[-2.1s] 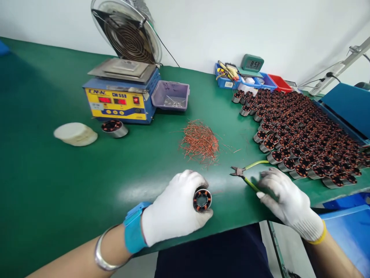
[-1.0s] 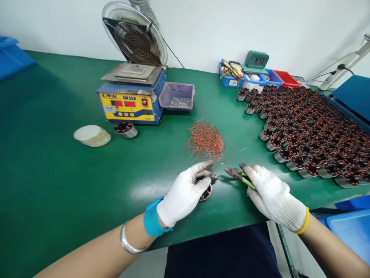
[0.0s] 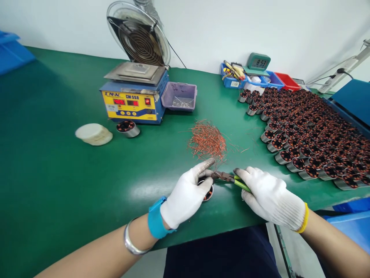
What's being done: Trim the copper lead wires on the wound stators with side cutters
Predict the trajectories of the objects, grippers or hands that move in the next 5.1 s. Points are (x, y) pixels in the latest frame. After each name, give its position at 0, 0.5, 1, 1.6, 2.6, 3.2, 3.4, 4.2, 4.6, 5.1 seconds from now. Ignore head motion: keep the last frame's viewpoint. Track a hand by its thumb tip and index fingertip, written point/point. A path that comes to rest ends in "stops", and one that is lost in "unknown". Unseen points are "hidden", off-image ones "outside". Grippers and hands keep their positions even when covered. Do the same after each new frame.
green-handled side cutters: (235, 180) (235, 178) (244, 177) (252, 172) stops
copper-wound stator: (205, 190) (204, 184) (213, 199) (229, 188) (229, 187) (229, 192) (231, 189) (215, 203) stops
left hand: (214, 178)/(213, 159) (214, 181)/(209, 157) (210, 201)/(226, 175) (209, 216)/(204, 201) (216, 194)/(204, 192) (218, 185)/(204, 202) (197, 167)/(193, 172) (225, 189)/(223, 197) (215, 196)/(207, 200) (216, 202)/(217, 174)
right hand: (245, 189)/(237, 172) (242, 186)/(239, 179) (231, 199)/(232, 172) (232, 200)/(230, 177) (230, 193)/(233, 173) (229, 196)/(231, 174) (233, 189)/(232, 175) (209, 214)/(220, 198) (209, 217)/(220, 202) (253, 202)/(254, 190)

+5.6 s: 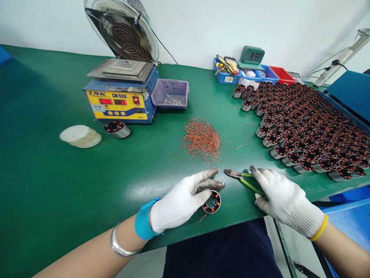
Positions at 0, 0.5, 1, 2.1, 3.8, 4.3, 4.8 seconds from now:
green-handled side cutters: (241, 177) (245, 178) (236, 183) (225, 182) (257, 168) stops
copper-wound stator: (212, 202) (212, 202) (212, 202) (211, 202) hidden (364, 167) hidden
copper-wound stator: (117, 129) (117, 129) (117, 129) (117, 129) hidden hidden (125, 130)
left hand: (214, 192)/(216, 170) (213, 188)/(216, 167) (211, 189)/(219, 166) (208, 194)/(213, 160) unknown
right hand: (259, 195)/(252, 171) (257, 183)/(244, 163) (251, 184)/(236, 166) (240, 178)/(226, 163) unknown

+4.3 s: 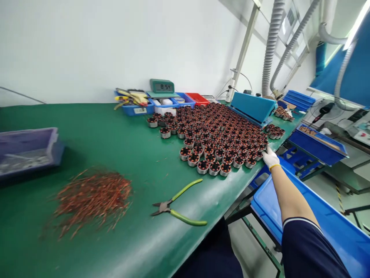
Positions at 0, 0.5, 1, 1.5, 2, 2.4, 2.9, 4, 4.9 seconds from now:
right hand: (263, 150)/(266, 147) (170, 242)/(166, 225) (145, 265)/(153, 231) (140, 245)/(145, 251) (153, 254)/(147, 258) (110, 266)/(106, 258) (133, 243)/(125, 252) outside/(132, 268) (145, 263)/(156, 270)

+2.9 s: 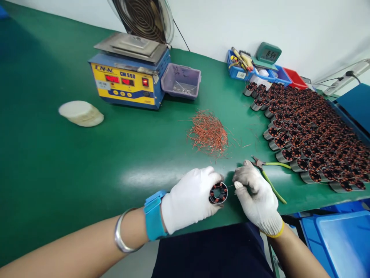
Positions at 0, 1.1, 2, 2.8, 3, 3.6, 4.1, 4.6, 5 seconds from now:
copper-wound stator: (219, 193) (215, 196) (217, 197) (217, 197) (218, 198) (219, 200) stops
left hand: (218, 199)/(218, 188) (223, 196)/(227, 190) (219, 196)/(226, 193) (216, 196)/(224, 195) (217, 196)/(225, 195) (220, 198)/(226, 199) (220, 197)/(226, 200) (219, 203)/(226, 199) (220, 193)/(220, 186)
right hand: (239, 183)/(236, 186) (222, 206)/(225, 195) (235, 200)/(238, 210) (231, 209)/(230, 198) (228, 199)/(232, 211) (230, 200)/(233, 209) (235, 192)/(234, 207) (224, 202)/(228, 211) (233, 209)/(235, 221)

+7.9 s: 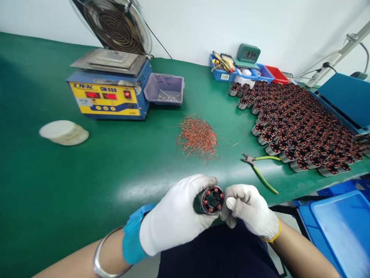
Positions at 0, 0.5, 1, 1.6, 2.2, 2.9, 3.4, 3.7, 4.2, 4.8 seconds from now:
green-handled side cutters: (256, 163) (256, 163) (256, 163) (256, 163) (247, 164) (245, 163) (238, 168) (224, 174) (219, 173) (225, 174)
copper-wound stator: (212, 200) (204, 212) (207, 199) (195, 189) (191, 188) (190, 187) stops
left hand: (215, 207)/(214, 194) (218, 190)/(204, 215) (213, 203)/(218, 187) (202, 194)/(198, 186) (204, 176)/(202, 161) (203, 173)/(198, 159) (203, 174)/(201, 158) (202, 174)/(201, 157) (202, 173)/(201, 155) (209, 189)/(200, 155)
right hand: (224, 202)/(225, 217) (224, 208)/(224, 197) (221, 198)/(217, 194) (264, 187)/(264, 179) (254, 195)/(259, 164) (244, 196)/(249, 160) (250, 177)/(242, 158) (237, 188)/(229, 165) (233, 184)/(225, 165) (236, 184)/(231, 171)

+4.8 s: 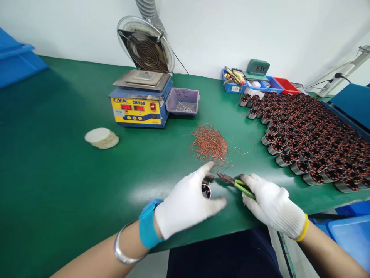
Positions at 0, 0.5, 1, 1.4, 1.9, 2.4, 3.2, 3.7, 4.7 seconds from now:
green-handled side cutters: (236, 183) (261, 179) stops
copper-wound stator: (204, 191) (217, 202) (231, 193) (231, 194) (228, 195) (225, 202) (217, 203) stops
left hand: (221, 196)/(212, 163) (214, 206)/(218, 196) (210, 241)/(203, 218) (204, 181)/(198, 192) (210, 181)/(203, 187) (217, 187)/(202, 199) (226, 200)/(224, 202) (216, 189)/(211, 184) (217, 189)/(213, 183)
right hand: (246, 194)/(241, 179) (235, 209)/(237, 175) (231, 201)/(228, 180) (236, 199)/(231, 179) (233, 198)/(230, 179) (228, 208)/(226, 185) (214, 214)/(220, 196) (213, 216)/(219, 199) (212, 213)/(217, 199)

